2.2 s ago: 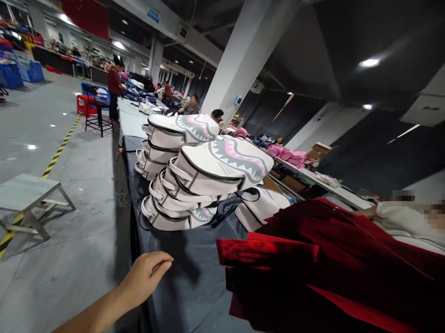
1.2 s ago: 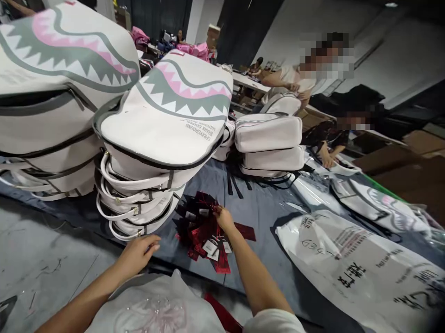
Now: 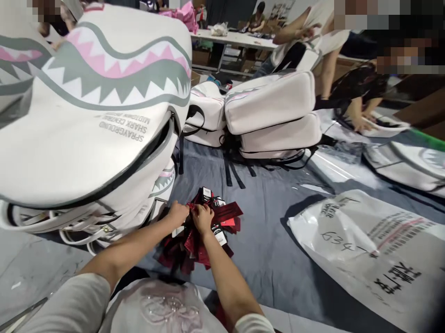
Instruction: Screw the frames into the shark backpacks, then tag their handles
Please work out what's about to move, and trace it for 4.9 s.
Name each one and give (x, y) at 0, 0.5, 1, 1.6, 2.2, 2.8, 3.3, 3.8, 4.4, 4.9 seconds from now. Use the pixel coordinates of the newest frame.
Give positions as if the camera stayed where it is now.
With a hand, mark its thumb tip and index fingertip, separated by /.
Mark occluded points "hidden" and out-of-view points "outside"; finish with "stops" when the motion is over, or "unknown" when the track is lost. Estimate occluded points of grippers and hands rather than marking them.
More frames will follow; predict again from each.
bundle of red hang tags: (202, 231) (201, 227) (202, 216) stops
red hang tag with white label: hidden hidden (117, 260) (98, 245) (85, 235) (91, 242) (103, 242) (103, 243) (98, 241) (104, 241)
left hand: (191, 217)/(189, 210) (185, 221)/(183, 215) (115, 242)/(125, 236) (66, 221)/(69, 221) (85, 222)/(97, 219) (96, 232)/(100, 228) (110, 232)/(115, 227) (111, 226)/(115, 224) (107, 235)/(113, 230) (113, 235)/(119, 230)
right hand: (192, 209)/(195, 204) (195, 204)/(198, 202) (197, 203)/(196, 198) (141, 230)/(137, 227) (171, 211)/(168, 209) (122, 232)/(121, 227) unknown

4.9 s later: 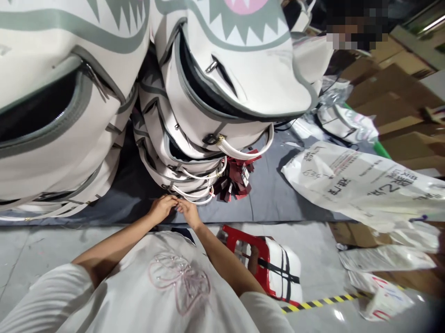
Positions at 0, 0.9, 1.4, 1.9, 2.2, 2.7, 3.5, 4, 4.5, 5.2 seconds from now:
red hang tag with white label: (169, 215) (169, 214) (169, 214) (170, 212) (171, 212) (173, 214) (172, 214) (172, 218) (178, 220) (158, 214)
left hand: (178, 207)/(178, 202) (177, 206)/(176, 202) (178, 208)/(176, 205) (174, 204)/(174, 206) (174, 205)/(174, 207) (175, 206)/(176, 208) (175, 206)/(176, 208) (177, 209)/(180, 212) (184, 208)/(182, 213) (242, 179)/(241, 174)
right hand: (175, 202)/(175, 200) (174, 204)/(175, 203) (172, 206)/(173, 202) (174, 203)/(176, 201) (175, 202)/(176, 202) (175, 203)/(177, 203) (175, 203)/(175, 202) (176, 205)/(175, 204) (180, 202)/(177, 201) (236, 168)/(235, 161)

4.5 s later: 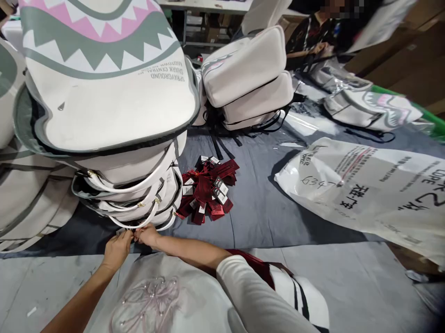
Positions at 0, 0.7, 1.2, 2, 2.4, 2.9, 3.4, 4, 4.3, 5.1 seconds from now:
bundle of red hang tags: (207, 189) (212, 188) (211, 191) (213, 194) (210, 193) (213, 189) (208, 198) stops
red hang tag with white label: (136, 247) (113, 241) stops
red hang tag with white label: hidden hidden hidden hidden (226, 156) (242, 161) (174, 227) (63, 260) (72, 260) (78, 248)
left hand: (131, 236)/(131, 240) (195, 200)/(197, 193) (200, 173)/(196, 172) (200, 170)/(197, 169) (200, 170)/(196, 169) (202, 181)/(198, 168) (175, 214)/(182, 211) (68, 233)/(76, 232) (78, 234)/(85, 236) (94, 219)/(106, 216)
right hand: (127, 229)/(128, 227) (196, 185)/(198, 177) (219, 203)/(221, 203) (211, 170)/(208, 173) (226, 163)/(223, 167) (258, 149)/(257, 153) (171, 219)/(174, 222) (109, 248)/(110, 239) (30, 283)/(44, 271) outside

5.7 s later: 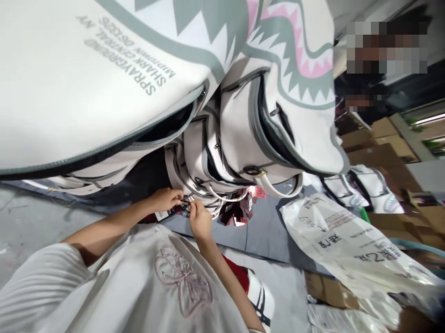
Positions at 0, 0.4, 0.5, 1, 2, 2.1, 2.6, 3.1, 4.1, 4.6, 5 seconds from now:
red hang tag with white label: (170, 209) (168, 212) (164, 211) (169, 211) (172, 216) (175, 216) (179, 216) stops
left hand: (178, 201)/(180, 203) (169, 205)/(176, 193) (168, 197)/(173, 192) (179, 199)/(181, 201) (175, 205)/(175, 209) (176, 205)/(176, 208) (178, 204)/(178, 209) (177, 204)/(174, 206) (178, 205)/(175, 207) (183, 204)/(180, 209) (181, 207)/(180, 212)
right hand: (192, 203)/(188, 205) (193, 198)/(189, 198) (191, 197)/(187, 198) (186, 200)/(181, 201) (180, 208)/(176, 211) (180, 208)/(178, 211) (182, 207)/(180, 207) (181, 206)/(180, 205) (183, 205)/(183, 205) (187, 204)/(186, 206) (187, 206)/(186, 208)

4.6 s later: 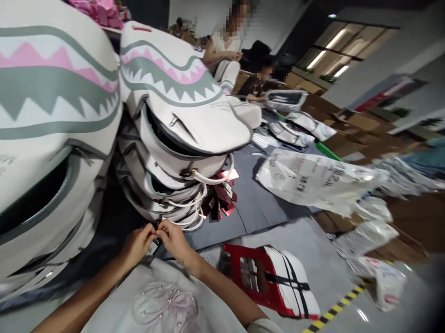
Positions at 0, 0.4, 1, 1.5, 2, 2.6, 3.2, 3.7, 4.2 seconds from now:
bundle of red hang tags: (219, 197) (219, 197) (219, 197) (220, 191) (217, 195) (223, 190) (225, 190) (234, 186) (249, 187)
red hang tag with white label: (153, 247) (151, 249) (158, 247) (171, 231) hidden hidden hidden hidden hidden
red hang tag with white label: hidden hidden hidden hidden hidden hidden hidden (262, 163) (264, 209)
left hand: (154, 233)/(155, 239) (154, 237)/(156, 242) (157, 237)/(160, 241) (190, 238)/(194, 234) (226, 210)/(227, 210) (223, 179)/(219, 176) (220, 184)/(215, 182) (231, 179)/(231, 177) (250, 200)/(246, 193)
right hand: (158, 231)/(158, 233) (158, 233)/(158, 236) (162, 234)/(160, 235) (218, 195)/(219, 193) (219, 181)/(218, 176) (221, 176)/(217, 177) (230, 174)/(229, 177) (269, 161)/(264, 167) (256, 193)/(255, 196)

